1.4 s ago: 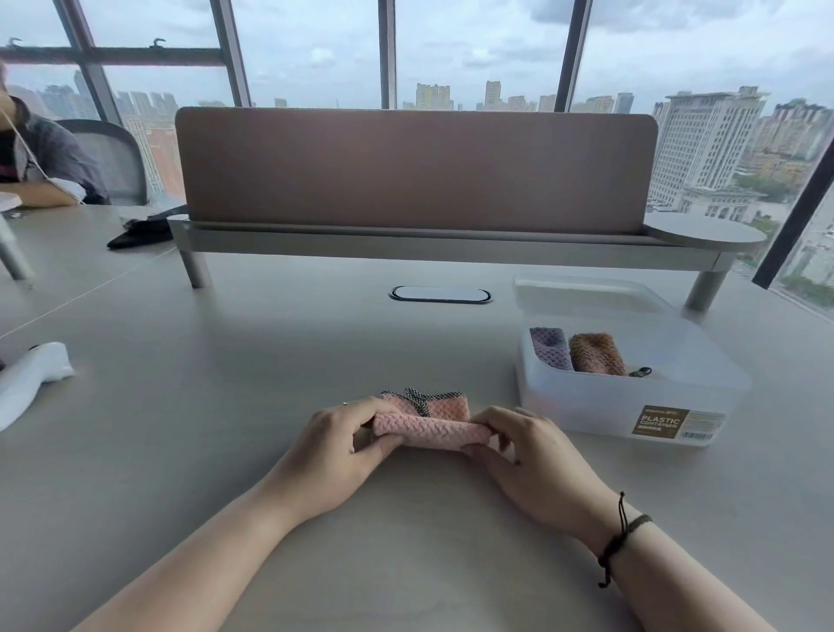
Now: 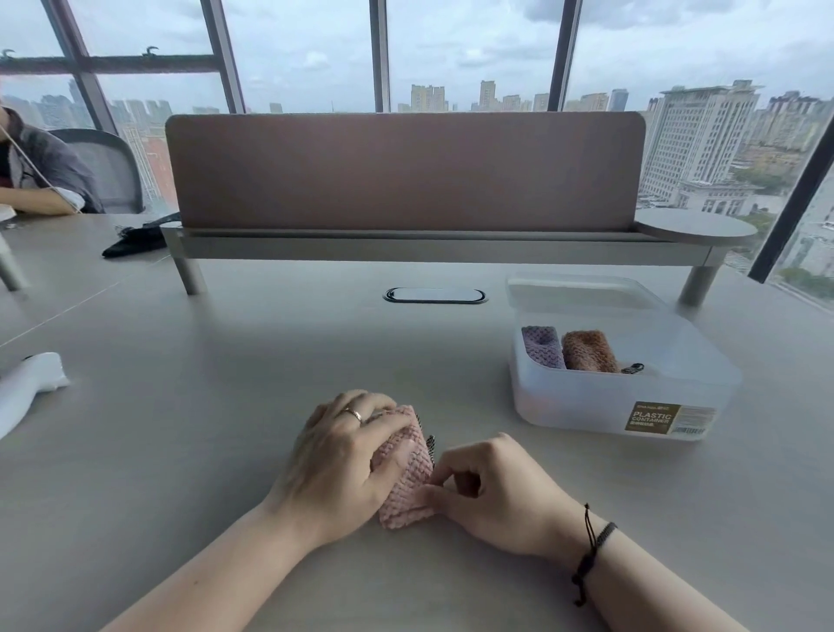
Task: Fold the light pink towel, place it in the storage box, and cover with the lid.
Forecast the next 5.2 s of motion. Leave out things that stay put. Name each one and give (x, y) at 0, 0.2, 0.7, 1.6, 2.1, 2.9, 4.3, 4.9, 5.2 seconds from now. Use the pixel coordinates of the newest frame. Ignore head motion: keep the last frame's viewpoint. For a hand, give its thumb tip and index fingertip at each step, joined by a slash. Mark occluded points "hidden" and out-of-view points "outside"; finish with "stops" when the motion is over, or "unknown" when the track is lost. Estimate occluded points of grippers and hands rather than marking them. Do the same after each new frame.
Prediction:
light pink towel: (405, 469) (410, 474) (407, 467) (449, 463) (586, 372) (550, 341) (374, 404) (382, 405) (382, 405)
translucent plastic storage box: (622, 378) (622, 378) (622, 378) (622, 378) (622, 378) (622, 378) (450, 443) stops
translucent plastic box lid: (580, 295) (580, 295) (580, 295) (580, 295) (580, 295) (580, 295) (580, 295) (441, 325) (447, 305)
left hand: (410, 443)/(411, 421) (427, 470)/(431, 413) (431, 475)/(422, 405) (459, 456)/(440, 397) (534, 377)/(512, 375) (496, 370)/(504, 373) (355, 349)/(386, 357) (361, 351)/(396, 355) (359, 355)/(389, 332)
right hand: (418, 490)/(435, 485) (420, 490)/(437, 492) (418, 502)/(457, 513) (473, 443)/(496, 445) (591, 372)/(607, 331) (539, 318)/(543, 321) (359, 408)/(371, 382) (451, 302)/(445, 299) (535, 347)/(530, 329)

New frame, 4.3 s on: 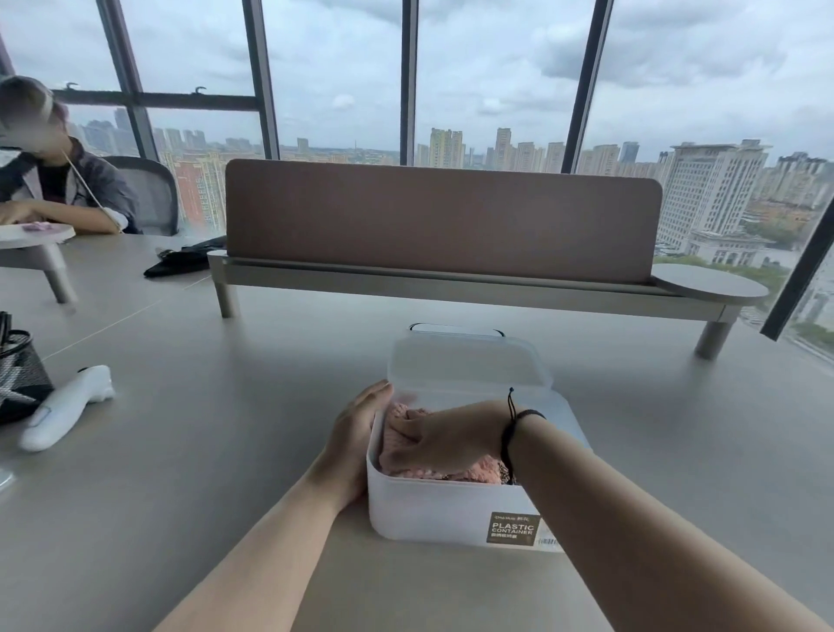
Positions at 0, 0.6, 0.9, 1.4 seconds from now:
translucent plastic box lid: (468, 361) (464, 364) (470, 344) (476, 433)
left hand: (390, 382)/(417, 391) (396, 385)/(430, 391) (393, 388)/(421, 369) (362, 371)/(400, 363)
right hand: (392, 440)/(400, 415) (487, 346)/(480, 342) (561, 392)/(555, 374) (580, 394)/(545, 388)

